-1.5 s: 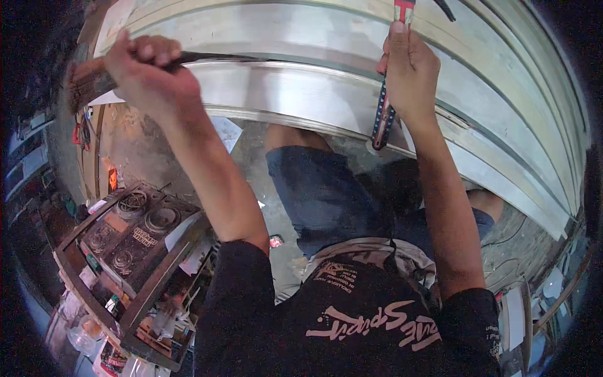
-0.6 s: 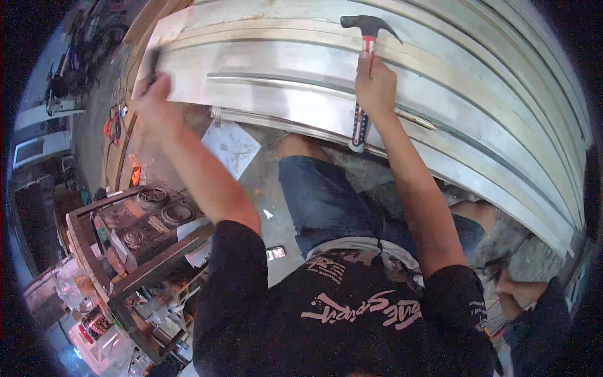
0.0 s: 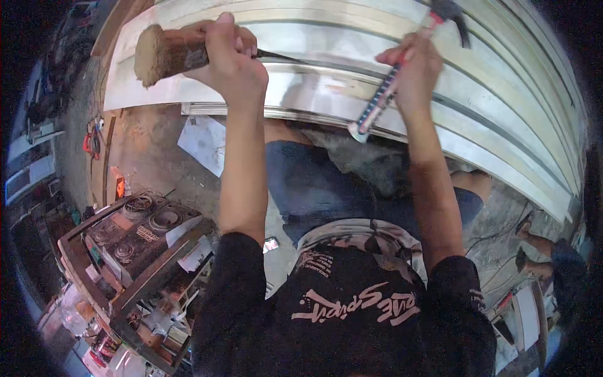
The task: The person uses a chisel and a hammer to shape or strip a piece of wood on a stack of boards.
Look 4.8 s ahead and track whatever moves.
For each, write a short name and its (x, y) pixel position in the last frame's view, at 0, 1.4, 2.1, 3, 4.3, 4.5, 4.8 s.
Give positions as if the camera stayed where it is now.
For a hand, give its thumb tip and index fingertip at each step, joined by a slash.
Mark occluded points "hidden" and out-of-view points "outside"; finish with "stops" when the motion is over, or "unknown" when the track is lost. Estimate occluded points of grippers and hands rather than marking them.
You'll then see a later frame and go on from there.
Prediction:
wooden-handled chisel: (221, 49) (274, 23) (265, 35) (274, 32) (256, 37) (279, 26) (264, 24)
red-and-black claw hammer: (407, 62) (484, 32) (372, 61) (361, 54) (359, 57) (376, 61) (352, 48)
left hand: (224, 17)/(208, 32) (297, 2)/(281, 4) (289, 9)/(272, 15) (290, 9)/(273, 14) (258, 9)/(250, 13) (270, 5)/(268, 5) outside/(268, 5)
right hand: (427, 30)/(398, 44) outside (376, 49)/(376, 64) (356, 67)/(363, 62) (342, 70)/(355, 57) (353, 66)/(366, 58) (348, 64)/(356, 52)

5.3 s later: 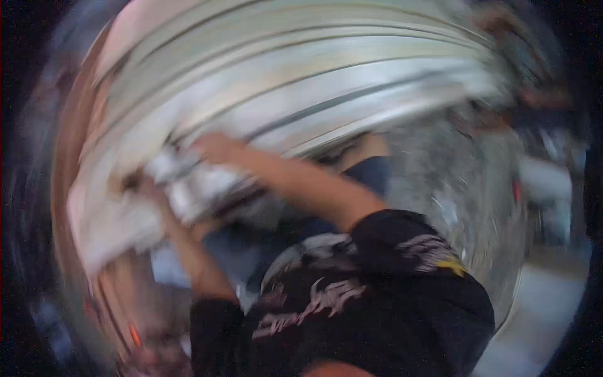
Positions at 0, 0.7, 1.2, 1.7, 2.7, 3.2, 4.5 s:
wooden-handled chisel: (143, 177) (147, 195) (137, 200) (144, 187) (135, 201) (138, 191) (185, 151)
red-and-black claw hammer: (200, 148) (159, 140) (139, 182) (213, 134) (220, 139) stops
short thin wood strip: (183, 195) (183, 195) (183, 195) (183, 195) (188, 192) (190, 189) (194, 187)
left hand: (142, 182)/(135, 187) (140, 177)/(137, 182) (138, 178)/(135, 184) (161, 175)/(161, 179) (179, 189)/(163, 183) (179, 187)/(159, 178) (187, 191)/(173, 189)
right hand: (194, 174)/(183, 165) (153, 150)/(162, 146) (143, 185)/(153, 176) (200, 138)/(210, 129) (118, 207)/(119, 201) (121, 199)/(123, 192) (176, 149)/(180, 145)

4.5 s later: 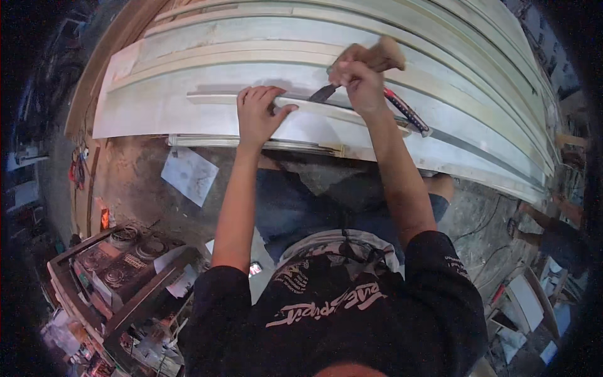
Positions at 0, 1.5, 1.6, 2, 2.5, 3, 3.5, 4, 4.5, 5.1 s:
wooden-handled chisel: (351, 74) (254, 73) (254, 71) (262, 64) (264, 65) (264, 67) (274, 59) (248, 74) (262, 70) (293, 68)
red-and-black claw hammer: (394, 99) (394, 99) (394, 99) (394, 99) (386, 86) (394, 9) (369, 26) (354, 31) (298, 15) (341, 66)
short thin wood strip: (301, 106) (291, 104) (289, 103) (304, 106) stops
left hand: (296, 104)/(282, 89) (254, 96)/(249, 79) (258, 92)/(251, 75) (275, 73)/(268, 63) (264, 60)/(270, 72) (267, 66)/(268, 66) (273, 65)/(271, 68) (255, 69)/(259, 75) (265, 68)/(264, 74) (288, 73)/(279, 75)
right hand: (344, 63)/(349, 63) (227, 66)/(233, 57) (227, 66)/(233, 58) (230, 72)/(236, 68) (364, 74)/(386, 60) outside/(365, 4) outside/(366, 0) (320, 22)/(330, 26) (288, 16)/(307, 23) (324, 48)/(347, 32)

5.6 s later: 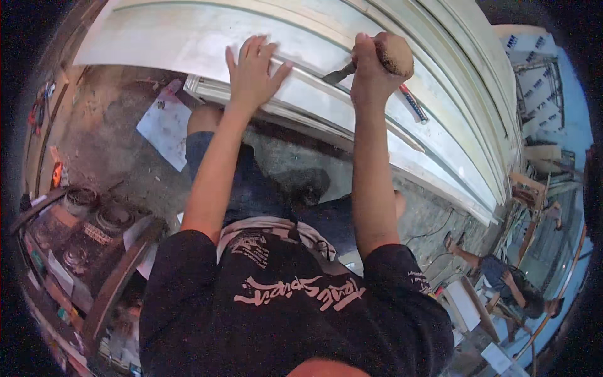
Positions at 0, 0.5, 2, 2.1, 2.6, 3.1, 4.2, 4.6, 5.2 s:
wooden-handled chisel: (363, 65) (361, 67) (253, 71) (276, 61) (394, 98) (404, 105) (416, 128) (413, 99) (409, 113)
short thin wood strip: (334, 92) (340, 93) (338, 101) (339, 100) (351, 107) (354, 108) (349, 106) (349, 104) (346, 101)
left hand: (292, 63)/(281, 43) (286, 62)/(279, 48) (277, 60)/(269, 55) (285, 60)/(274, 54) (288, 62)/(273, 60) stops
right hand: (354, 34)/(365, 46) (348, 45)/(356, 47) (230, 72)/(236, 52) (266, 57)/(276, 39) (418, 95)/(423, 92) (437, 111)/(437, 104) (403, 124)/(425, 114) (407, 76)/(417, 82) (409, 91)/(416, 99)

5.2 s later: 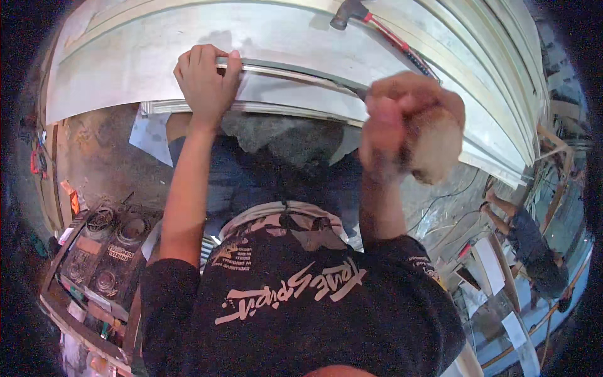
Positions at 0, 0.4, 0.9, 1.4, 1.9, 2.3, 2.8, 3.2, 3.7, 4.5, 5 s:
wooden-handled chisel: (396, 115) (392, 106) (357, 62) (369, 51) (379, 55) (376, 57) (378, 57) (379, 53) (367, 44) (394, 81) (448, 88)
red-and-black claw hammer: (394, 40) (394, 40) (394, 40) (393, 51) (499, 143) (549, 151) (484, 146) (508, 114) (429, 34) (425, 59) (425, 59)
short thin wood strip: (320, 82) (319, 79) (352, 108) (352, 108) (352, 108) (352, 108) (352, 108) (352, 108) (352, 108) (329, 100) (331, 95)
left hand: (237, 50)/(221, 53) (238, 51)/(221, 54) (356, 82)/(348, 66) (367, 78)/(350, 60) (365, 73)/(347, 60) (361, 74)/(343, 63) (362, 70)/(349, 61) (362, 71)/(345, 63) (353, 67)/(335, 60) (287, 54)/(277, 27) (286, 53)/(273, 30)
right hand: (395, 77)/(409, 90) (366, 71)/(387, 72) (384, 92)/(417, 51) (391, 57)/(392, 55) (517, 170)/(514, 163) (553, 150)/(536, 147) (494, 168)/(502, 166) (512, 97)/(499, 118) (422, 19)/(443, 21) (370, 67)/(378, 70) (477, 43)/(491, 71)

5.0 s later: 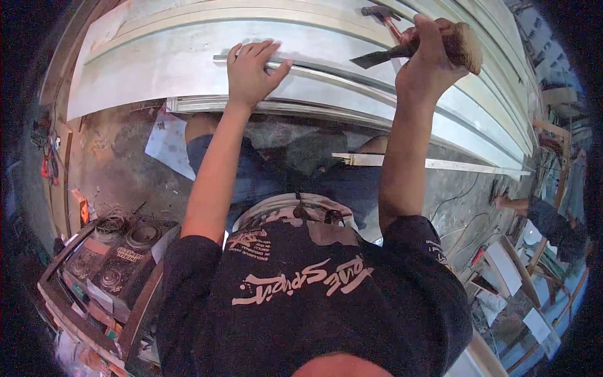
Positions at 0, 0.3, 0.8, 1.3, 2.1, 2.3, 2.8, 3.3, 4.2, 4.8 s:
wooden-handled chisel: (407, 50) (343, 43) (270, 33) (261, 29) (246, 31) (241, 28) (261, 31) (260, 33) (285, 43) (287, 36)
red-and-black claw hammer: (399, 36) (399, 36) (399, 36) (399, 36) (399, 36) (399, 36) (399, 36) (399, 36) (434, 4) (396, 38)
short thin wood strip: (328, 79) (322, 76) (325, 80) (302, 74) (282, 71) (275, 71) (269, 69) (317, 81) stops
left hand: (290, 58)/(279, 41) (248, 56)/(243, 39) (238, 57)/(244, 50) (242, 55)/(246, 49) (235, 66)/(240, 53) (234, 65)/(237, 55) (239, 63)/(241, 55) (294, 65)/(274, 45) (286, 49)/(271, 50) (286, 47)/(270, 47)
right hand: (417, 13)/(433, 29) outside/(353, 14) outside outside outside outside outside (241, 3)/(255, 12) (416, 7)/(417, 8) (389, 40)/(405, 27)

